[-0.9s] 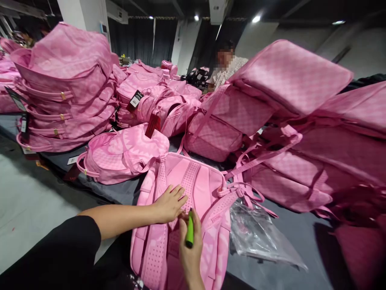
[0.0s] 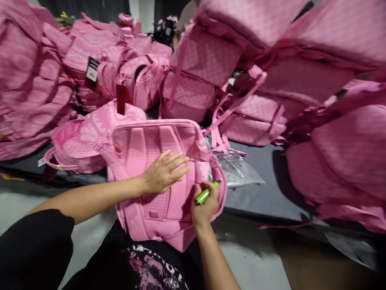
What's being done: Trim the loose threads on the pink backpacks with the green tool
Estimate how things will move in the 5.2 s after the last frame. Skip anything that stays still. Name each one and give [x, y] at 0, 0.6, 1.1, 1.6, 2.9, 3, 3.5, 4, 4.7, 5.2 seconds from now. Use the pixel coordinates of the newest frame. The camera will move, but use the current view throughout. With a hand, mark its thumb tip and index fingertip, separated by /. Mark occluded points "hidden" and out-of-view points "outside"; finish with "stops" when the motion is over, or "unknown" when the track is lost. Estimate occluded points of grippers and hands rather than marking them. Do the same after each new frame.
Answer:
green pen-shaped trimming tool: [206, 193] [204, 191] [204, 189] [206, 188] [209, 174] [208, 174] [209, 173] [210, 178] [269, 225] [199, 194]
pink patterned backpack: [164, 181] [162, 179] [160, 175] [161, 173] [158, 166] [157, 165] [158, 166] [158, 174] [171, 174] [177, 207]
left hand: [179, 181]/[188, 171] [188, 153]/[182, 141] [189, 174]/[184, 161] [184, 168]/[180, 158] [190, 169]/[183, 168] [189, 169]/[183, 169] [189, 168]/[182, 168] [185, 167]/[179, 168] [204, 189]/[195, 187] [176, 171]/[181, 166]
right hand: [198, 187]/[204, 186] [197, 183]/[199, 183] [196, 183]/[199, 182] [199, 181]/[205, 177] [197, 165]/[195, 174] [197, 165]/[196, 174] [197, 164]/[196, 172] [196, 168]/[195, 175] [234, 204]/[245, 189] [187, 188]/[184, 177]

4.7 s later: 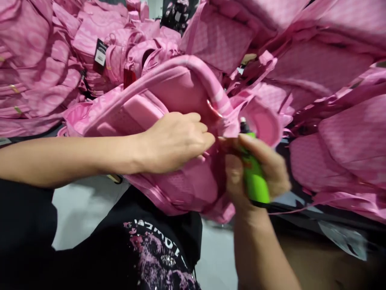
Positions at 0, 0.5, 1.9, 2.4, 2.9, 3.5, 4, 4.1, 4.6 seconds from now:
green pen-shaped trimming tool: [253, 168] [197, 166] [196, 146] [193, 145] [194, 145] [197, 149] [195, 151] [194, 151] [191, 150]
pink patterned backpack: [172, 137] [176, 177] [179, 174] [180, 173] [181, 171] [180, 163] stops
left hand: [200, 148]/[193, 150] [177, 146]/[182, 142] [186, 148]/[196, 129] [182, 145]/[194, 131] [185, 139]/[194, 132] stops
right hand: [226, 159]/[236, 140] [187, 162]/[184, 151] [186, 149]/[197, 135] [190, 151]/[195, 137] [192, 149]/[196, 137] [190, 150]/[187, 147] [188, 150]/[186, 146] stops

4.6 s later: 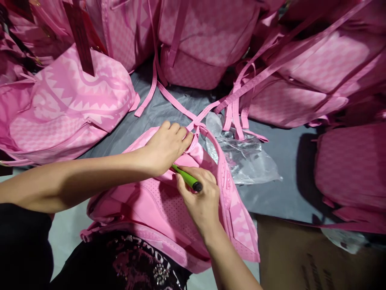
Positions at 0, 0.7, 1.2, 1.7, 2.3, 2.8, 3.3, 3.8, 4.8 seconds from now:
green pen-shaped trimming tool: [188, 178] [177, 194] [161, 200] [164, 196] [167, 186] [168, 183] [166, 192] [164, 183] [155, 176]
pink patterned backpack: [172, 200] [168, 219] [166, 229] [173, 216] [176, 214] [181, 212] [182, 213] [185, 211] [184, 204]
left hand: [179, 147]/[191, 135] [168, 158]/[183, 141] [136, 171]/[157, 132] [146, 171]/[171, 129] [145, 166]/[174, 132] [144, 163]/[173, 133] [137, 157]/[169, 126] [132, 157]/[161, 123] [136, 154]/[161, 125]
right hand: [179, 175]/[179, 170] [170, 190]/[169, 188] [153, 200]/[152, 194] [155, 193]/[152, 189] [160, 184]/[159, 176] [161, 183]/[159, 174] [159, 189]/[155, 181] [157, 182]/[152, 175] [149, 175]/[146, 166]

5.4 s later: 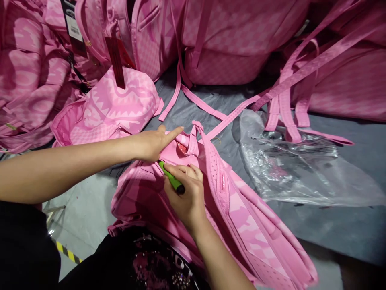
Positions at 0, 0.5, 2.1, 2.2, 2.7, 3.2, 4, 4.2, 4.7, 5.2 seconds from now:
green pen-shaped trimming tool: [171, 177] [172, 177] [385, 244] [332, 219] hidden hidden [220, 243] [220, 201] [169, 175] [158, 167]
pink patterned backpack: [206, 211] [203, 211] [177, 205] [177, 206] [180, 204] [175, 211] [174, 235] [177, 225] [170, 214] [156, 216]
left hand: [158, 155]/[182, 129] [158, 155]/[181, 128] [160, 152]/[178, 127] [161, 152]/[179, 128] [160, 151]/[179, 128] [162, 152]/[179, 126] [172, 218]/[178, 206] [151, 181]/[154, 166] [146, 176]/[142, 155] [145, 176]/[138, 149]
right hand: [169, 176]/[164, 168] [168, 176]/[164, 166] [373, 237]/[352, 217] [329, 212]/[319, 202] [288, 188]/[281, 170] outside/[369, 232] [210, 219]/[195, 216] [213, 190]/[196, 183] [168, 175]/[168, 173] [150, 174]/[153, 171]

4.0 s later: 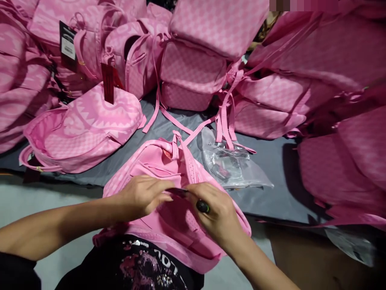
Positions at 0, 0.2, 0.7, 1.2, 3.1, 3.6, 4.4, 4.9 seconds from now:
green pen-shaped trimming tool: [199, 203] [197, 180] [158, 173] [150, 166] hidden hidden [201, 202] [191, 180]
pink patterned backpack: [172, 205] [170, 205] [163, 201] [155, 202] outside outside stops
pink patterned backpack: [84, 129] [84, 129] [84, 129] [84, 129] [84, 129] [90, 136] [155, 186] [157, 184]
left hand: [169, 195]/[173, 186] [147, 177]/[149, 163] [141, 174]/[139, 155] [140, 174]/[137, 150] outside [118, 151]/[112, 129] [89, 165]/[94, 151] [145, 210]/[151, 194]
right hand: [192, 191]/[184, 191] [192, 174]/[182, 171] [157, 174]/[157, 173] [143, 173]/[145, 170] unknown

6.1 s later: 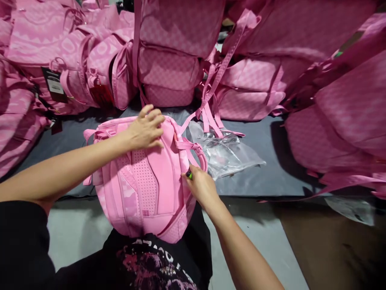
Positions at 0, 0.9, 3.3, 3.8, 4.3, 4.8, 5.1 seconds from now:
green pen-shaped trimming tool: [189, 174] [195, 173] [174, 200] [174, 204] [188, 198] [191, 186] [185, 177]
pink patterned backpack: [145, 176] [139, 162] [84, 255] [144, 228] [164, 211] [149, 190] [150, 183]
left hand: [165, 145]/[158, 134] [174, 165]/[167, 164] [153, 190]/[153, 184] [167, 163]/[171, 145] [167, 169]/[182, 141] [172, 160]/[193, 144] [169, 159]/[183, 138]
right hand: [185, 173]/[186, 173] [181, 165]/[183, 168] [162, 191]/[161, 183] [165, 193]/[159, 188] [177, 190]/[174, 179] [180, 183]/[182, 170] [178, 179]/[173, 169]

